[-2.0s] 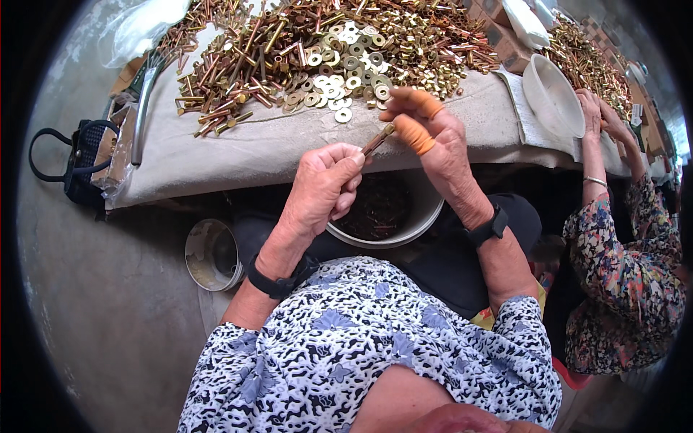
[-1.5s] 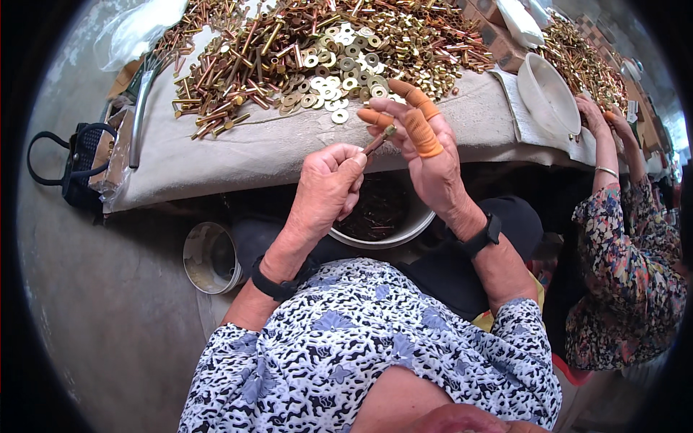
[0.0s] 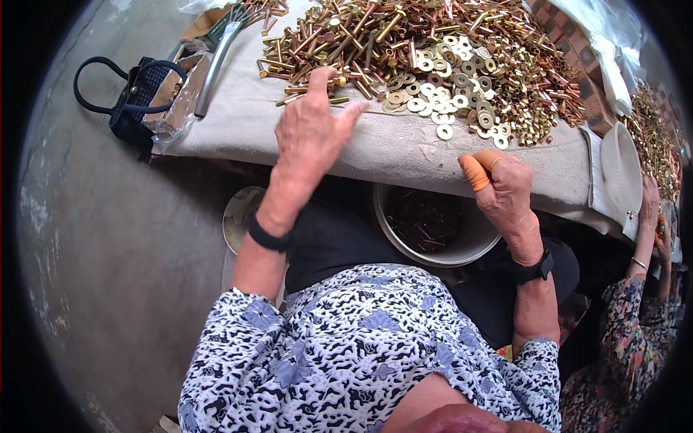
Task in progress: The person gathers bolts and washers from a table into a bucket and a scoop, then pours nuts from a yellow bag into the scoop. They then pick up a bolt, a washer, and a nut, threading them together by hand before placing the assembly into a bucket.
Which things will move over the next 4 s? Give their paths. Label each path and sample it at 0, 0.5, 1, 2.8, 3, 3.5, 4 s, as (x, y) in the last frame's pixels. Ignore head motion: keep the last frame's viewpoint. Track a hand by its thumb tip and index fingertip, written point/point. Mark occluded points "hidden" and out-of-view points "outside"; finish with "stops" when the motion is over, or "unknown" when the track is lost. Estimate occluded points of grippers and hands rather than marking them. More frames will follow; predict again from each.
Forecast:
brass bolt: hidden hidden hidden (435, 156) (442, 153) (445, 152) (448, 146)
brass bolt: hidden hidden hidden (413, 159) (420, 156) stops
flat brass washer: (444, 132) (444, 132) (444, 132) (447, 135) (450, 134) (447, 144) (444, 156)
left hand: (356, 107)/(334, 81) (315, 88)/(308, 88) (321, 97)/(319, 99) (426, 167)/(434, 180) (433, 162)/(440, 179) (438, 158)/(445, 177) (439, 158)/(448, 166)
right hand: (465, 157)/(476, 168) (464, 161)/(472, 163) (458, 146)/(464, 140) (458, 134)/(459, 132) (461, 131)/(461, 128) (456, 145)/(459, 138) (542, 108)/(547, 101)

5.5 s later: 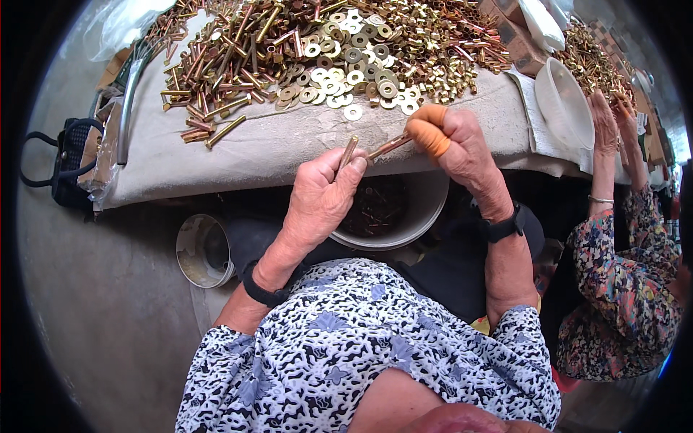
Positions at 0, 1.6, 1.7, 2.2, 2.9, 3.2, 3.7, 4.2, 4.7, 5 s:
brass bolt: (375, 155) (362, 151) (361, 150) (364, 152) (363, 150) (371, 150) (330, 127) (352, 147) (357, 157) (357, 160)
brass bolt: (348, 153) (335, 147) (333, 146) (339, 153) (335, 148) (342, 148) (302, 136) (325, 148) (331, 154) (331, 157)
copper-colored sleeve: (393, 144) (365, 148) (364, 147) (368, 149) (367, 146) (373, 148) (330, 127) (352, 147) (357, 157) (357, 160)
small brass nut: hidden (383, 134) (381, 133) (382, 133) (384, 134) (392, 135) (340, 106) (365, 132) (370, 142) (370, 146)
left hand: (362, 159)/(369, 165) (349, 157)/(352, 171) (349, 157)/(351, 171) (352, 160)/(347, 164) (353, 158)/(351, 168) (358, 159)/(356, 169) (323, 142)/(329, 148) (344, 160)/(347, 162) (348, 168)/(351, 169) (349, 170)/(353, 172)
right hand: (409, 127)/(406, 128) (389, 137)/(377, 126) (387, 137)/(377, 126) (380, 129)/(388, 132) (387, 128)/(391, 125) (398, 111)/(392, 107) (424, 128)/(396, 111) (388, 133)/(389, 135) (377, 138)/(384, 138) (388, 130)/(391, 137)

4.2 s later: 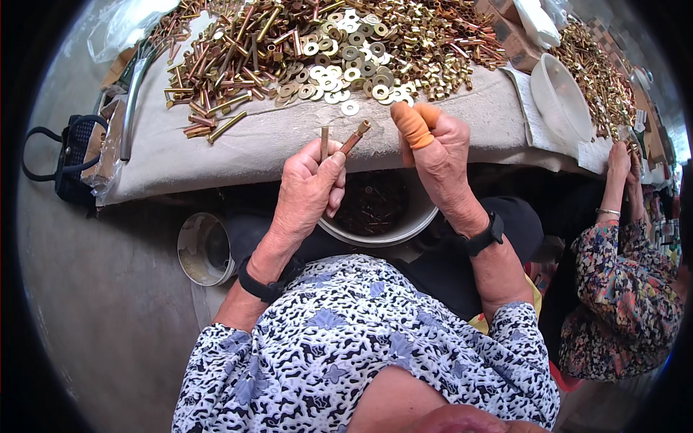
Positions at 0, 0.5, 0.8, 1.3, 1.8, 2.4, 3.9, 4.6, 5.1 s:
brass bolt: (351, 142) (357, 152) (356, 155) (347, 157) (345, 158) hidden hidden hidden hidden
brass bolt: (325, 143) (331, 149) (331, 151) (322, 153) (319, 156) (343, 149) (367, 138) (370, 146) (374, 148)
flat brass washer: (350, 107) (350, 107) (350, 107) (350, 107) (350, 108) hidden (356, 151) (361, 153) hidden
copper-colored sleeve: (351, 142) (357, 152) (356, 155) (347, 157) (345, 158) hidden hidden hidden hidden
copper-colored sleeve: hidden hidden hidden hidden hidden hidden (400, 115) (380, 136) (371, 150)
small brass nut: (364, 127) (369, 137) (369, 141) (354, 145) (355, 146) hidden hidden hidden hidden
left hand: (343, 154)/(346, 157) (348, 162)/(351, 164) (348, 164)/(352, 167) (339, 163)/(345, 167) (337, 166)/(344, 167) (335, 153)/(349, 163) (351, 151)/(361, 163) (352, 153)/(360, 162) (366, 153)/(374, 164)
right hand: (386, 126)/(387, 128) (375, 130)/(382, 130) (386, 123)/(389, 132) (362, 139)/(360, 126) (354, 119)/(370, 115) (366, 108)/(374, 108) (418, 98)/(411, 100) (398, 123)/(400, 121) (399, 126)/(400, 119)

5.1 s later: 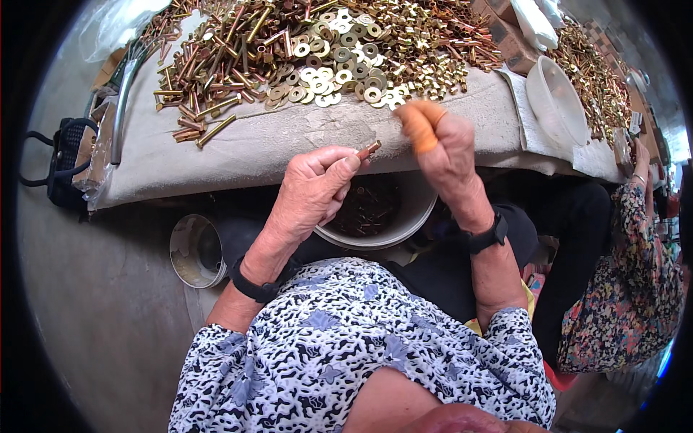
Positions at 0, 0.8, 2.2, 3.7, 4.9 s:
brass bolt: (367, 153) (367, 148) (367, 159) (340, 136) (337, 154)
copper-colored sleeve: (364, 155) (366, 149) (367, 159) (339, 138) (336, 155)
small brass nut: hidden (394, 126) (383, 153) (346, 123) (348, 144)
left hand: (359, 158)/(366, 168) (357, 153)/(364, 166) (358, 165)/(359, 175) (331, 145)/(344, 153) (328, 163)/(335, 159)
right hand: (393, 130)/(394, 123) (400, 132)/(387, 113) (383, 157)/(384, 147) (427, 135)/(397, 118) (394, 130)/(385, 124)

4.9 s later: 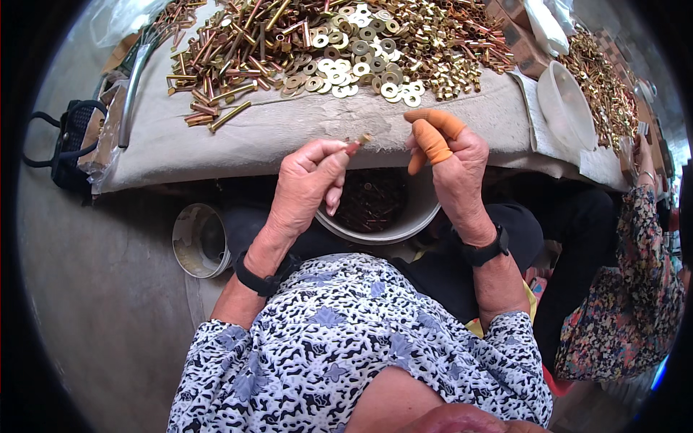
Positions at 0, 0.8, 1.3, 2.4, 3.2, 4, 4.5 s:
brass bolt: (231, 116) (299, 105) (391, 130) (380, 127) (389, 131) (390, 136) (398, 141)
flat brass washer: hidden hidden hidden (371, 143) (373, 145) (377, 151) (383, 154)
copper-colored sleeve: hidden hidden hidden hidden (417, 118) (421, 121) (431, 116)
left hand: (345, 155)/(351, 151) (288, 116)/(290, 129) (372, 142)/(377, 152) (367, 143)/(374, 159) (372, 144)/(378, 157) (376, 151)/(381, 164) (381, 154)/(385, 169)
right hand: (414, 125)/(405, 119) (417, 107)/(428, 99) (417, 116)/(421, 111) (473, 62)/(477, 64) (433, 121)/(427, 114) (419, 133)/(423, 103) (433, 114)/(431, 94)

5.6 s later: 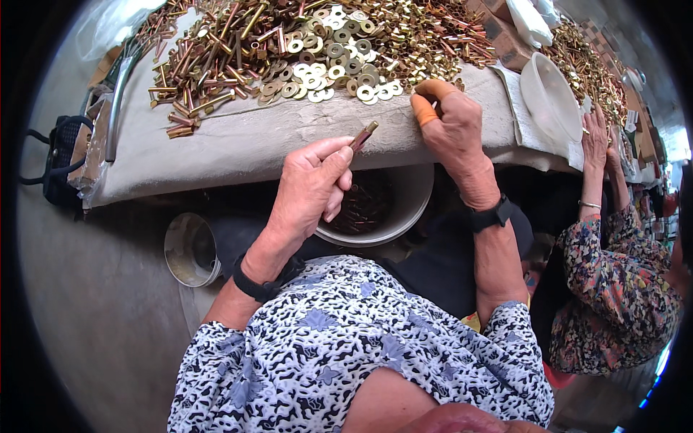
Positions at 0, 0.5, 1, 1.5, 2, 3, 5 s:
brass bolt: (362, 137) (365, 145) (365, 148) (367, 145) (365, 139) (347, 138) hidden
small brass nut: hidden (384, 128) (384, 135) (387, 133) (383, 127) (359, 125) hidden
left hand: (349, 148)/(360, 152) (351, 153)/(358, 161) (353, 154)/(356, 163) (354, 154)/(356, 158) (352, 149)/(358, 156) (337, 149)/(346, 156) (217, 130)/(213, 124)
right hand: (417, 98)/(418, 91) (387, 137)/(382, 127) (385, 139)/(385, 128) (393, 125)/(393, 130) (423, 116)/(394, 81) (383, 134)/(387, 140) (372, 155)/(381, 151)

